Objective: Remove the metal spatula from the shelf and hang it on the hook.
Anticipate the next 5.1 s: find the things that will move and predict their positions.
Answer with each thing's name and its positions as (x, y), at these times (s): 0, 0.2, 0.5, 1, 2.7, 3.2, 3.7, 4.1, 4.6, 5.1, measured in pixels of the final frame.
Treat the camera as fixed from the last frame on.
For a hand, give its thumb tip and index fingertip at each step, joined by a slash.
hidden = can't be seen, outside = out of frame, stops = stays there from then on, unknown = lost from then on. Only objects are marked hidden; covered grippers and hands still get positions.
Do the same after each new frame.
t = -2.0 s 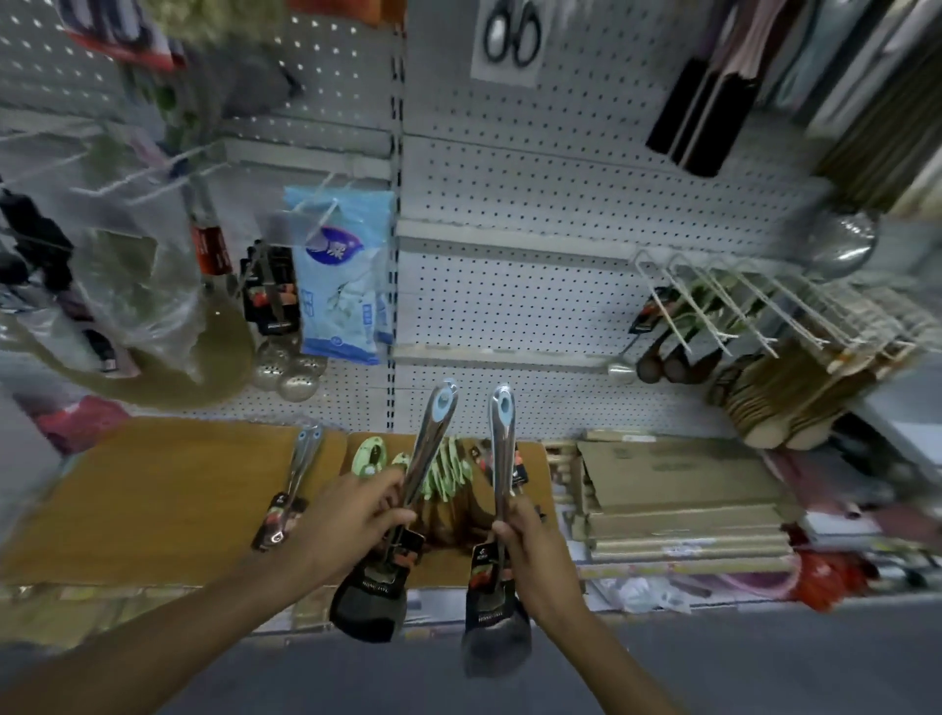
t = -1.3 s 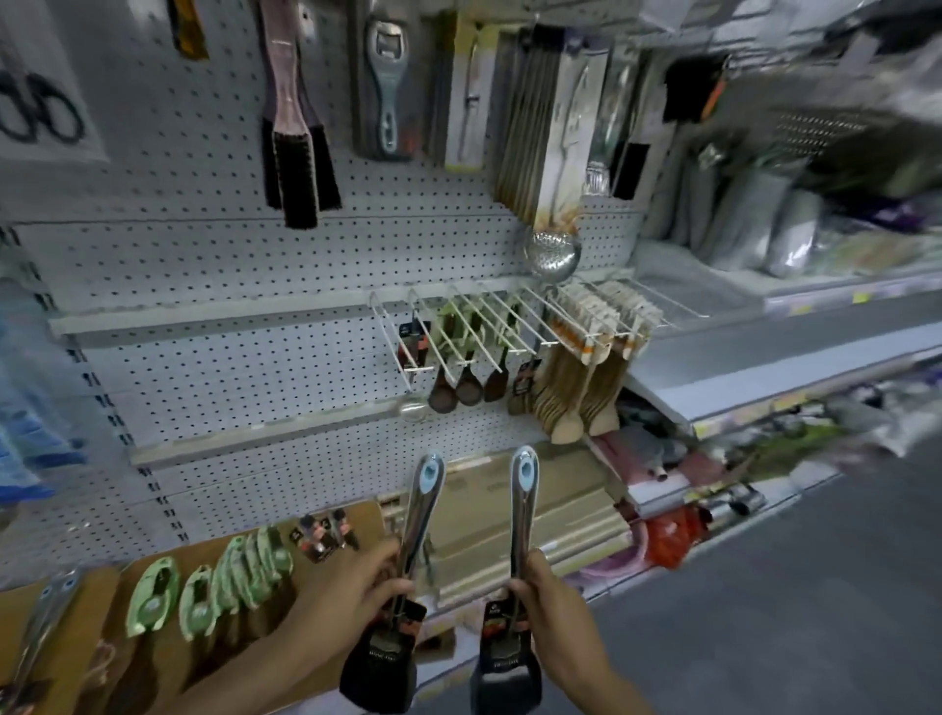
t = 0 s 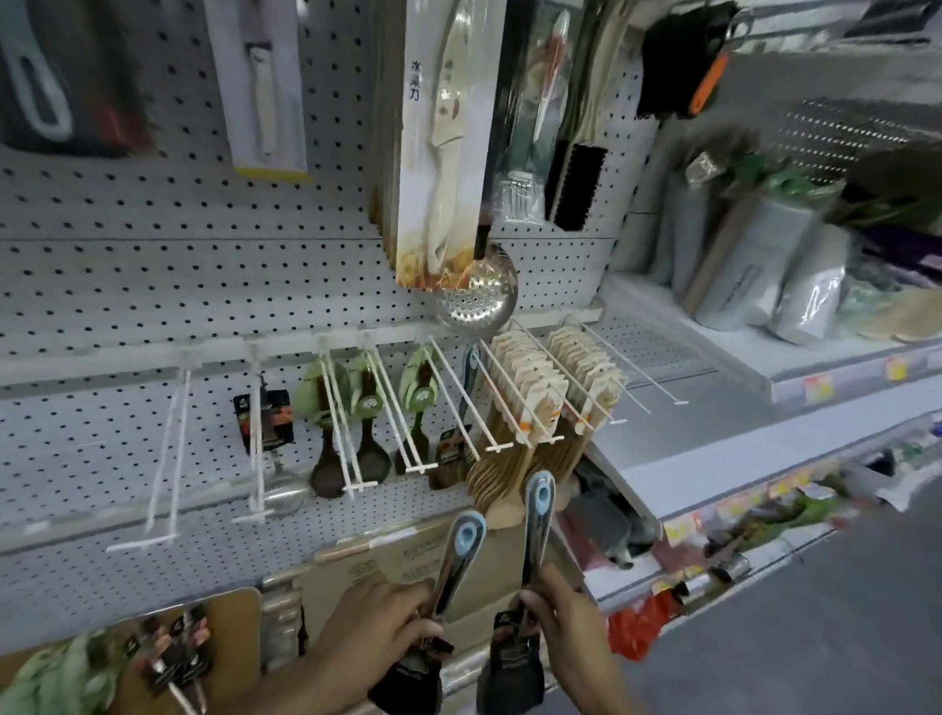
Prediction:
metal spatula with blue-tipped handle: (524, 604) (547, 577) (564, 569) (539, 547) hidden hidden (481, 419) stops
metal spatula with blue-tipped handle: (437, 619) (474, 603) (510, 614) (497, 625) hidden hidden (504, 555) (523, 546) (553, 547) (533, 539)
left hand: (450, 626)/(432, 608) (475, 607)/(451, 601) (500, 607)/(472, 624) (496, 657)/(477, 632) unknown
right hand: (525, 592)/(517, 584) (542, 563)/(534, 560) (548, 556)/(545, 560) (534, 537)/(526, 544) unknown

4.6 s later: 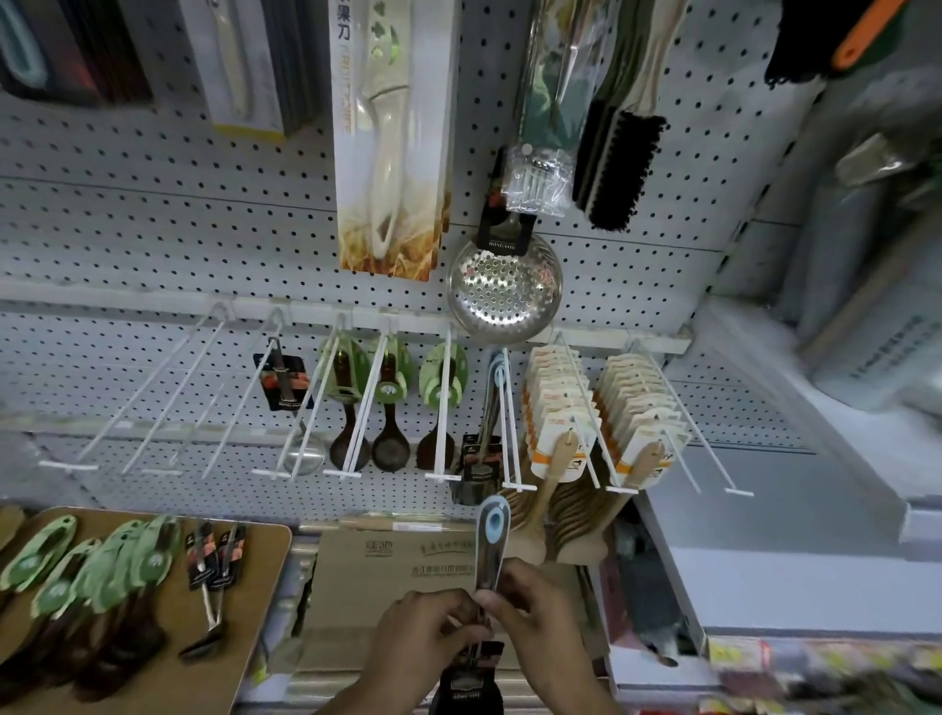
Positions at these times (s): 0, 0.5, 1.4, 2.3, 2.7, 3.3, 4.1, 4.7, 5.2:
metal spatula with blue-tipped handle: (478, 619) (476, 602) (479, 590) (485, 494) (494, 482) (488, 444) (487, 444) (487, 444) hidden
left hand: (495, 639)/(485, 634) (460, 619)/(465, 597) (455, 616)/(450, 591) (463, 523)/(451, 516) (471, 512)/(458, 508) (432, 494)/(426, 499) (270, 583)/(270, 527) outside outside
right hand: (479, 594)/(478, 588) (480, 562)/(474, 557) (482, 538)/(476, 528) (479, 504)/(486, 504) unknown

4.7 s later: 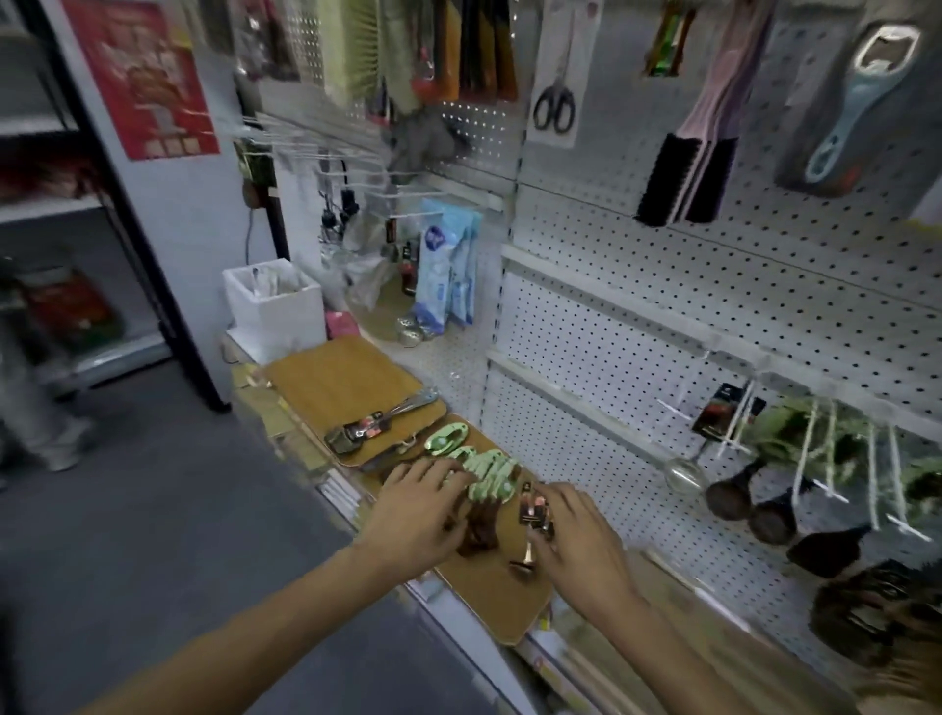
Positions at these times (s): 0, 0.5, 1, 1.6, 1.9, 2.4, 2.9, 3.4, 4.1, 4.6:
metal spatula with blue-tipped handle: (381, 423) (381, 423) (381, 423) (381, 423) (381, 423) (382, 422) (373, 417) (347, 422) (329, 419) (382, 436)
metal spatula with blue-tipped handle: (377, 417) (377, 417) (377, 417) (377, 417) (377, 417) (377, 419) (361, 409) (307, 408) (255, 408) (296, 427)
left hand: (467, 519)/(471, 481) (337, 487)/(345, 456) (306, 430)/(312, 415) (327, 403)/(332, 395) (353, 399)/(357, 393) (384, 411)/(381, 414) (366, 411)/(359, 413) (313, 409)/(309, 408) (262, 407)/(258, 409) (308, 428)/(288, 432)
right hand: (528, 526)/(534, 484) (394, 476)/(401, 448) (360, 413)/(368, 402) (359, 405)/(367, 397) (374, 411)/(383, 411) (383, 413)/(381, 416) (368, 407)/(364, 417) (340, 412)/(341, 421) (318, 412)/(319, 419) (366, 424)/(372, 435)

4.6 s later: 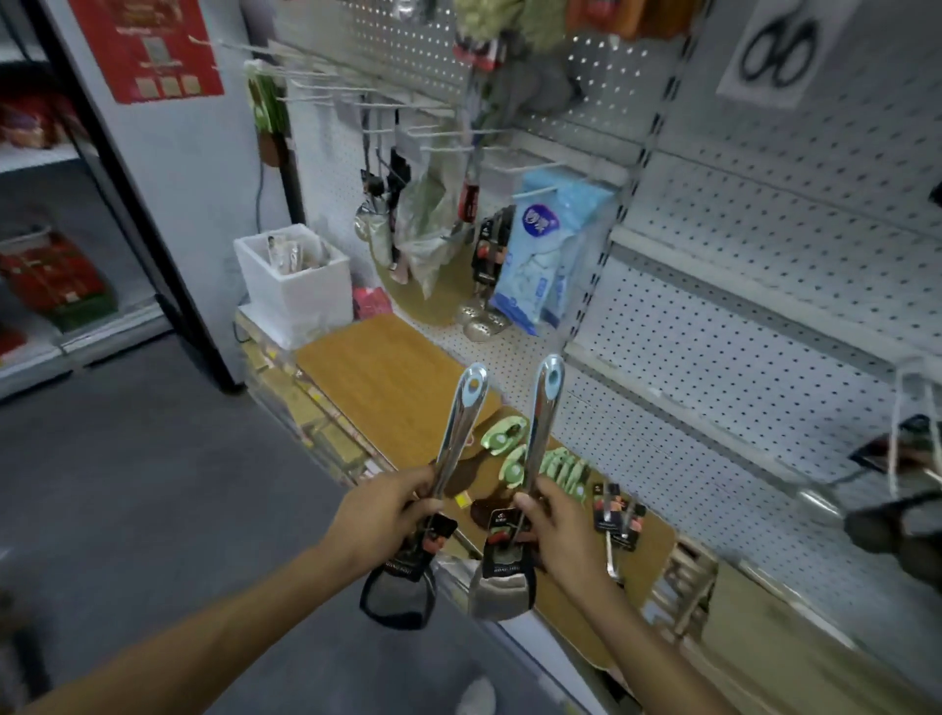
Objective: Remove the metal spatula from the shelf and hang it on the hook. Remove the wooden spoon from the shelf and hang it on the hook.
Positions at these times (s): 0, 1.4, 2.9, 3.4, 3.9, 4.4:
metal spatula with blue-tipped handle: (525, 497) outside outside outside outside outside
metal spatula with blue-tipped handle: (434, 501) outside outside outside outside outside
left hand: (444, 497)/(422, 506) outside outside outside outside outside
right hand: (517, 490)/(515, 496) outside outside outside unknown

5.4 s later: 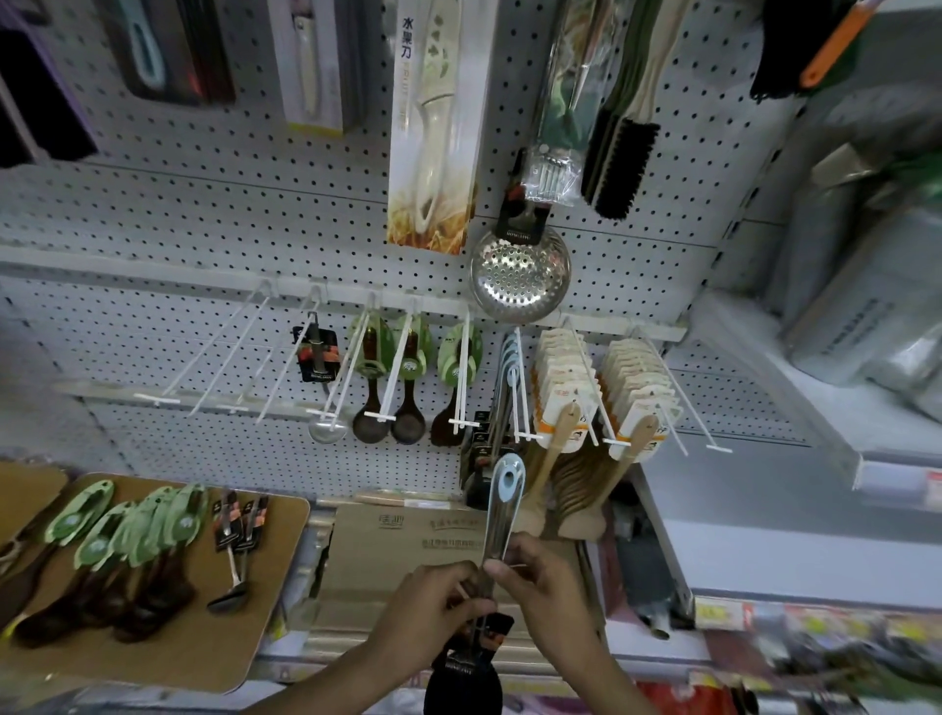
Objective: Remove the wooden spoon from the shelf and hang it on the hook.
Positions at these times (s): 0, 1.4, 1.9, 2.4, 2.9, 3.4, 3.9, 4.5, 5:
metal spatula with blue-tipped handle: (483, 593) (487, 571) (490, 558) (491, 513) (492, 478) (495, 459) stops
left hand: (495, 607)/(484, 606) (477, 602)/(461, 588) (483, 579)/(465, 575) (488, 529)/(481, 527) (488, 495)/(480, 492) (462, 495)/(456, 484) (395, 502)/(391, 470) (243, 591)/(224, 536) outside
right hand: (480, 561)/(488, 564) (494, 515)/(497, 527) (496, 503)/(494, 511) (495, 461)/(491, 463) (501, 441)/(504, 442) (506, 457)/(503, 454) (465, 495)/(454, 463) (306, 555)/(287, 506) (39, 658)/(33, 594)

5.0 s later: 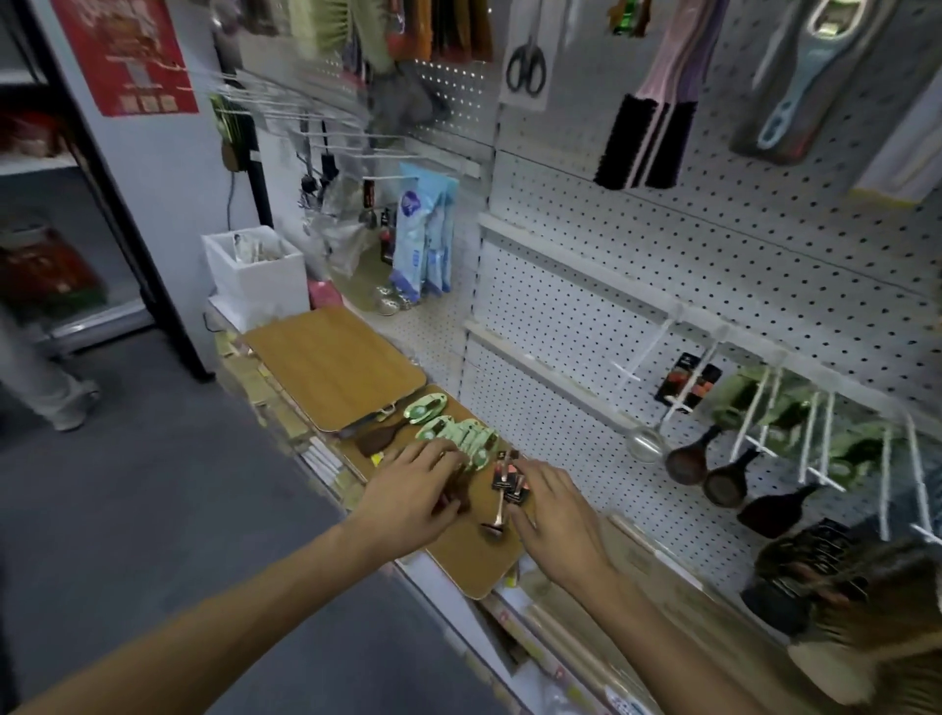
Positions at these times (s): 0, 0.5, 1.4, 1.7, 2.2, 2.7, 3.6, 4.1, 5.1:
flat wooden spoon with green card: (403, 423) (403, 423) (403, 423) (403, 423) (403, 423) (404, 422) (397, 377) (401, 373) (492, 429)
flat wooden spoon with green card: (400, 422) (400, 422) (400, 422) (400, 422) (400, 422) (400, 421) (385, 387) (372, 381) (452, 415)
left hand: (458, 502)/(462, 462) (376, 449)/(384, 420) (358, 393)/(365, 381) (355, 401)/(364, 391) (385, 423)/(387, 421) (389, 420)/(393, 422) (377, 383)/(376, 386) (368, 376)/(370, 377) (448, 418)/(446, 412)
right hand: (511, 502)/(515, 460) (425, 456)/(432, 427) (385, 404)/(392, 391) (384, 409)/(393, 398) (394, 418)/(402, 425) (397, 420)/(404, 428) (390, 380)/(391, 383) (394, 376)/(398, 377) (478, 437)/(481, 431)

